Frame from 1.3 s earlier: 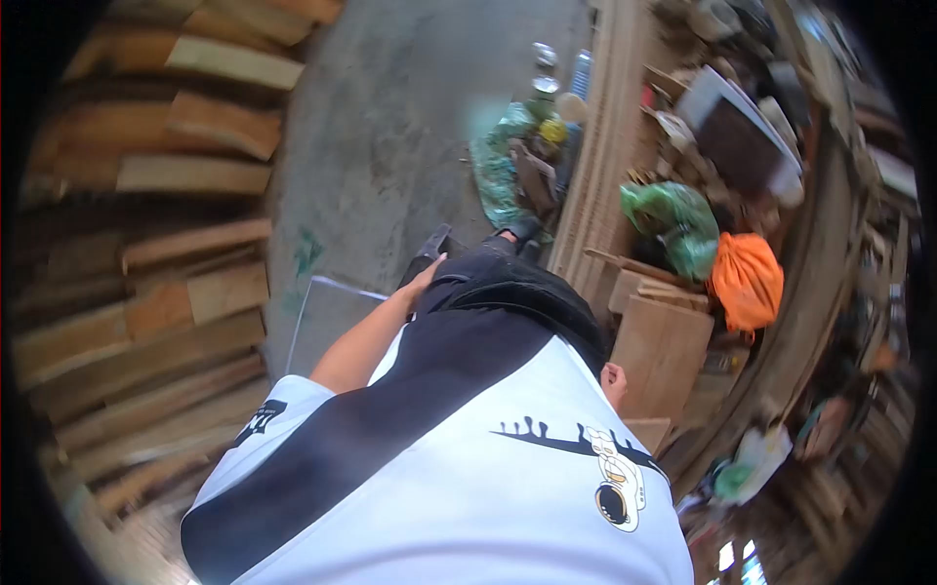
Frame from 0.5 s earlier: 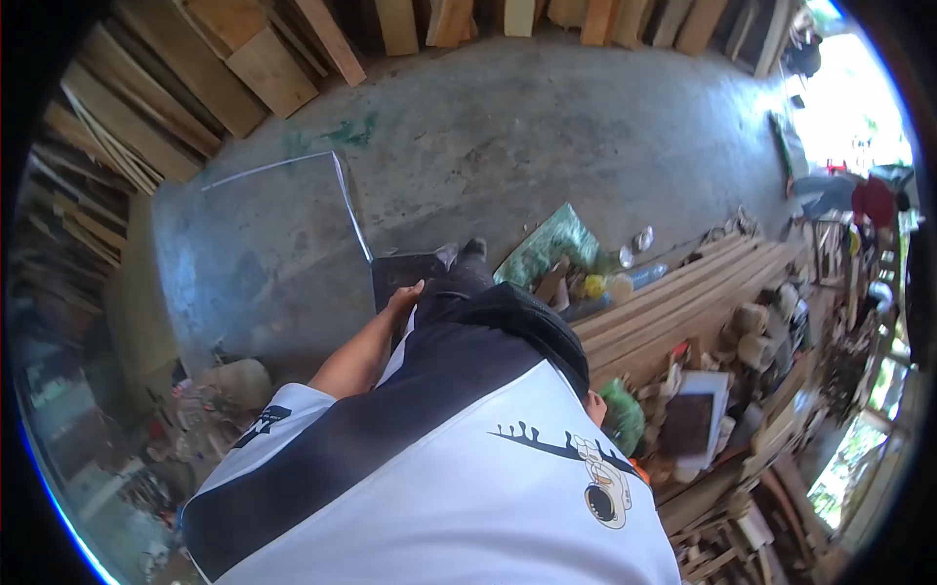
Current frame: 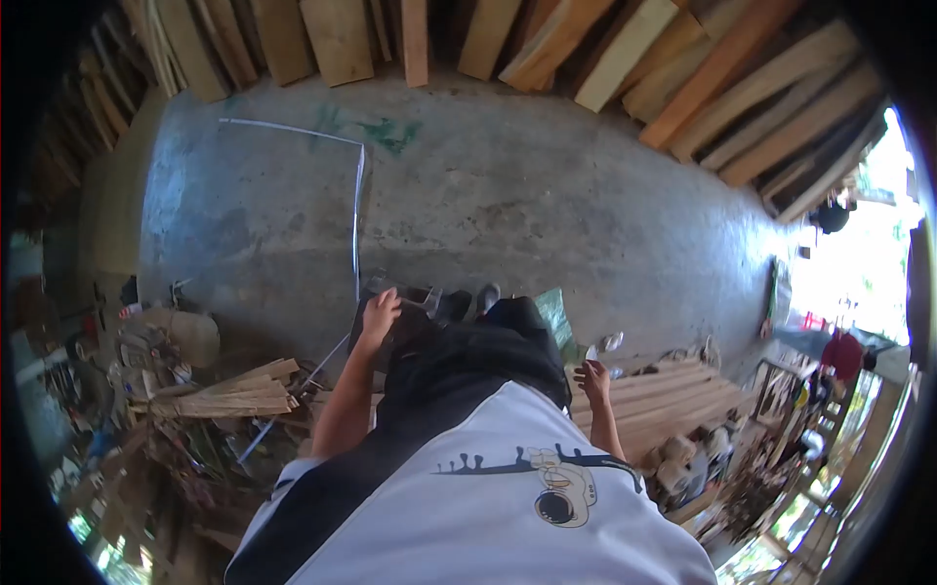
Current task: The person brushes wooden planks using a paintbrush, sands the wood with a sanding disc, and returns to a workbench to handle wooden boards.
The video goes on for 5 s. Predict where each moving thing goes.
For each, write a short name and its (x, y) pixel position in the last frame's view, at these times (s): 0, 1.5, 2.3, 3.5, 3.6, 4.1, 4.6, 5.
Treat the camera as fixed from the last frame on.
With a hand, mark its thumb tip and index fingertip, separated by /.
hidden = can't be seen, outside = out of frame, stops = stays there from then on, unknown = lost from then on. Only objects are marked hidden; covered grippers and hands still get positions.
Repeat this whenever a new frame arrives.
wooden-handled paintbrush: hidden outside outside hidden hidden (481, 21) outside outside
long narrow wooden beam: (416, 41) (416, 41) (416, 41) (416, 41) outside outside outside outside
left hand: (391, 289)/(394, 290) (273, 50)/(279, 53) (307, 79)/(309, 91) outside outside outside outside outside
right hand: (583, 362)/(582, 361) (499, 60)/(500, 66) outside (415, 32)/(413, 37) (418, 34)/(415, 39) (489, 52)/(489, 62) outside outside

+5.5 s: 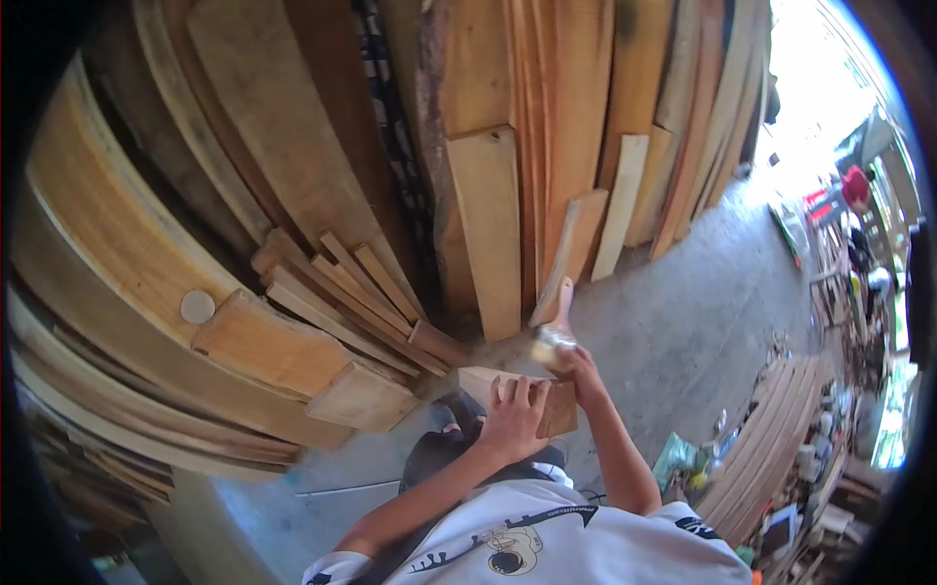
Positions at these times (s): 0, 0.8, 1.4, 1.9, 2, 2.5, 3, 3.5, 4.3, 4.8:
wooden-handled paintbrush: (556, 331) (495, 382) (542, 409) (546, 323) (544, 296) (528, 160) (558, 177) (438, 139) (339, 378) (339, 407)
long narrow wooden beam: (512, 399) (486, 405) (516, 402) (566, 363) (574, 343) (533, 282) (513, 256) (514, 244) stops
left hand: (545, 436)/(546, 381) (493, 465)/(508, 418) (495, 458)/(534, 437) (513, 375)/(542, 348) (516, 355)/(540, 328) (521, 237)/(530, 211) (501, 178)/(510, 160) (371, 340)/(357, 344) (204, 324)/(197, 322) (210, 329)/(200, 324)
right hand: (561, 348)/(554, 342) (515, 388)/(504, 382) (570, 417)/(550, 407) (569, 337)/(567, 325) (564, 318)/(565, 307) (546, 195)/(555, 195) (572, 214)/(578, 213) (465, 162)/(470, 161) (384, 373)/(393, 369) (386, 407)/(395, 402)

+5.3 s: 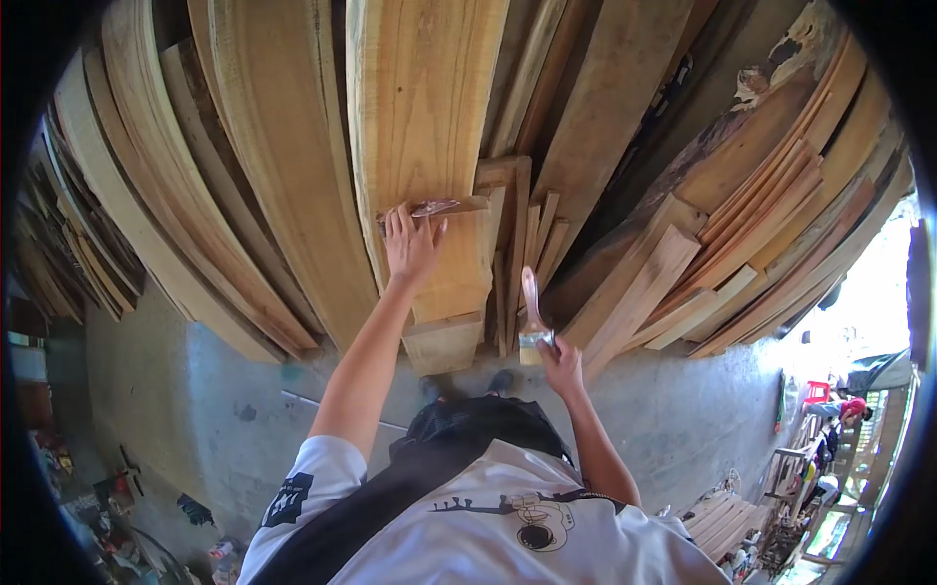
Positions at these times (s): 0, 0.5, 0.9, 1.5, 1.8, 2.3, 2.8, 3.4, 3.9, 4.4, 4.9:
wooden-handled paintbrush: (533, 322) (479, 206) (446, 268) (447, 266) (485, 248) (540, 148) (517, 146) (521, 116) (503, 124) (541, 117) (562, 285)
round sanding disc: (435, 208) (452, 282) (452, 315) (447, 316) (476, 294) (530, 162) (509, 160) (504, 147) stops
wide orange wooden slab: (447, 263) (461, 311) (466, 319) (464, 325) (471, 319) (462, 310) (459, 316) (458, 310) (458, 305) (454, 294) (457, 264)
left hand: (442, 224)/(425, 213) (456, 301)/(447, 283) (460, 323)/(450, 295) (459, 324)/(446, 301) (457, 323)/(446, 293) (461, 319)/(452, 286) (466, 321)/(456, 288) (465, 313)/(454, 278) (464, 310)/(455, 274) (459, 291)/(451, 258) (450, 249)/(443, 215)
right hand: (542, 344)/(550, 351) (484, 227)/(481, 230) (458, 286)/(461, 284) (459, 286)/(468, 276) (500, 259)/(494, 268) (536, 153)/(539, 165) (518, 139)/(523, 146) (517, 130)/(515, 136) (509, 137)/(520, 139) (543, 132)/(542, 135) (566, 291)/(568, 297)

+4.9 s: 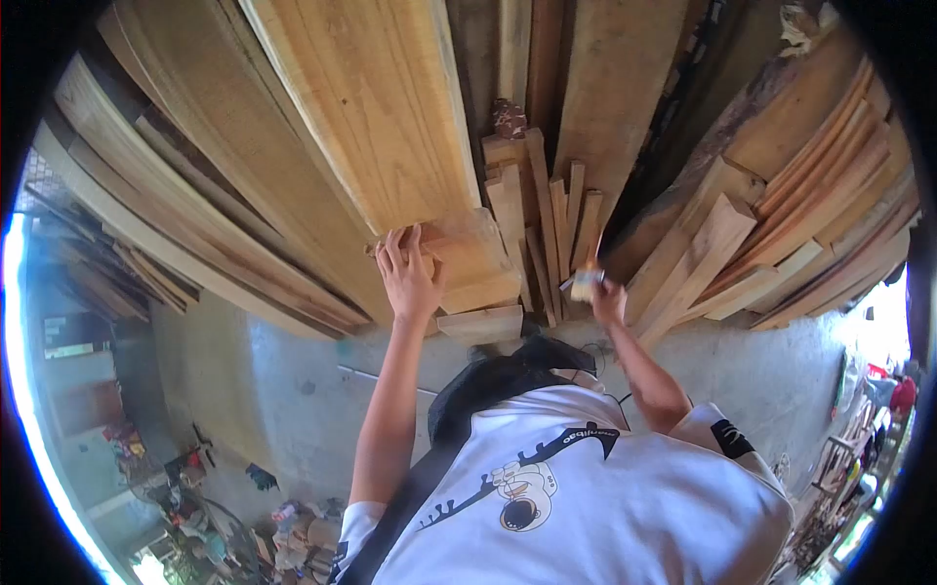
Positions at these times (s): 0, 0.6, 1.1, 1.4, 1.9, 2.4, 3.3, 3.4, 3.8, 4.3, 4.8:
wooden-handled paintbrush: (589, 272) (625, 328) (623, 370) (629, 392) (643, 369) (663, 407) (812, 409) (829, 407) (853, 404) (692, 372) (443, 402)
wide orange wooden slab: (460, 262) (456, 238) (454, 237) (455, 255) stops
short pale wooden board: (482, 325) (482, 325) (482, 325) (482, 325) (499, 312) (497, 310) (482, 315) (482, 326) (486, 358) (457, 371) (423, 404)
left hand: (434, 259)/(417, 226) (426, 234)/(407, 194) (426, 234)/(408, 195) (429, 239)/(417, 204) (482, 320)/(477, 295) (495, 315)/(490, 289) (492, 323)/(489, 301) (492, 331)/(490, 312) (491, 370)/(490, 363) (468, 377)/(465, 372) (443, 403)/(434, 397)
right hand: (592, 279)/(596, 285) (628, 332)/(632, 336) (626, 382)/(629, 388) (632, 398)/(634, 407) (648, 378)/(650, 385) (669, 416)/(671, 423) (825, 412)/(811, 405) (849, 413)/(834, 402) (879, 395)/(855, 388) (690, 360)/(692, 364) (415, 386)/(436, 405)

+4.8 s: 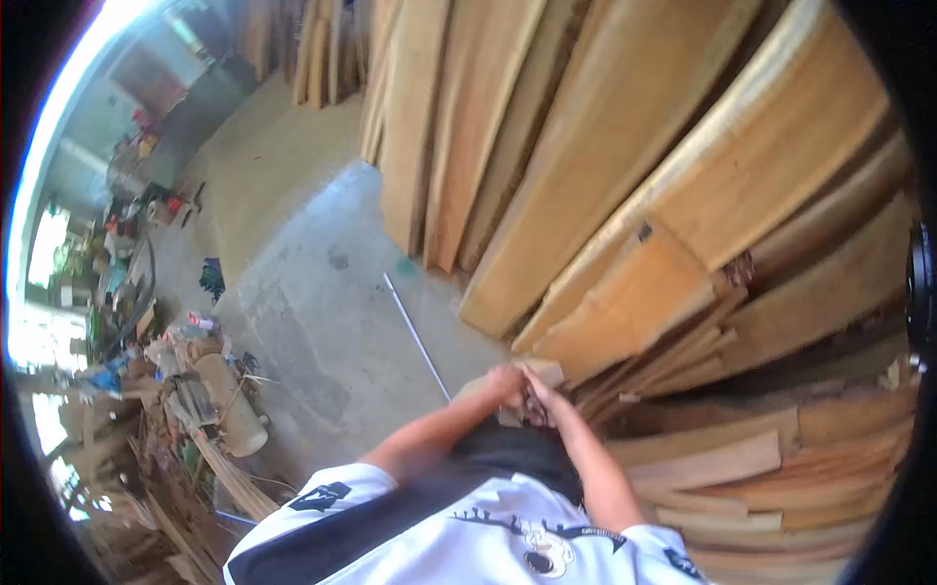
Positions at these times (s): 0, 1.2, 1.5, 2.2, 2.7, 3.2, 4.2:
wooden-handled paintbrush: (533, 401) (591, 453) (607, 453) (600, 442) (639, 427) (647, 429) (618, 424)
short pale wooden board: (512, 386) (612, 444) (616, 450) (623, 439) (640, 416) (637, 414) (639, 383)
left hand: (520, 399)/(514, 388) (565, 477)/(567, 444) (591, 488)/(588, 461) (584, 487)/(580, 469) (570, 491)/(565, 474) (555, 519)/(550, 506) (534, 410)/(530, 400)
right hand: (527, 367)/(521, 397) (607, 445)/(597, 449) (620, 449)/(611, 452) (620, 440)/(608, 442) (650, 420)/(643, 425) (654, 420)/(645, 428) (641, 420)/(627, 422)

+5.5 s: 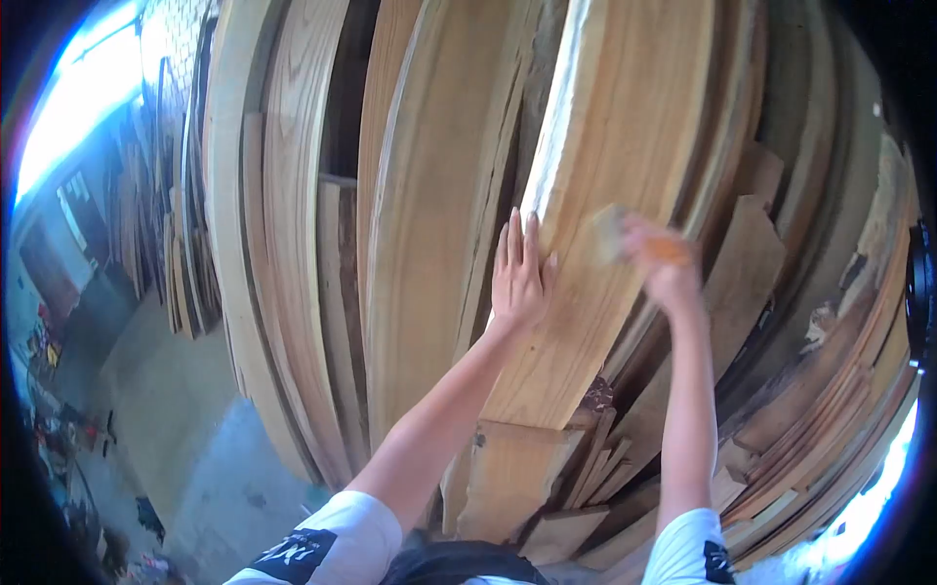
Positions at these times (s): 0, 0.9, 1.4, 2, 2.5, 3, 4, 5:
wooden-handled paintbrush: (632, 241) (562, 152) (646, 136) (668, 239) (638, 236) (624, 255) (598, 290) (586, 247)
left hand: (548, 255)/(529, 215) (545, 263)/(529, 226) (548, 259)/(526, 220) (550, 258)/(529, 220) (557, 262)/(532, 222) (559, 261)/(537, 225) (547, 254)/(525, 221) (571, 280)/(607, 258)
right hand: (631, 240)/(629, 230) (539, 160)/(543, 149) (626, 124)/(628, 129) (656, 244)/(667, 207) (629, 236)/(626, 238) (570, 262)/(589, 249) (574, 305)/(594, 295) (598, 317)/(617, 287)

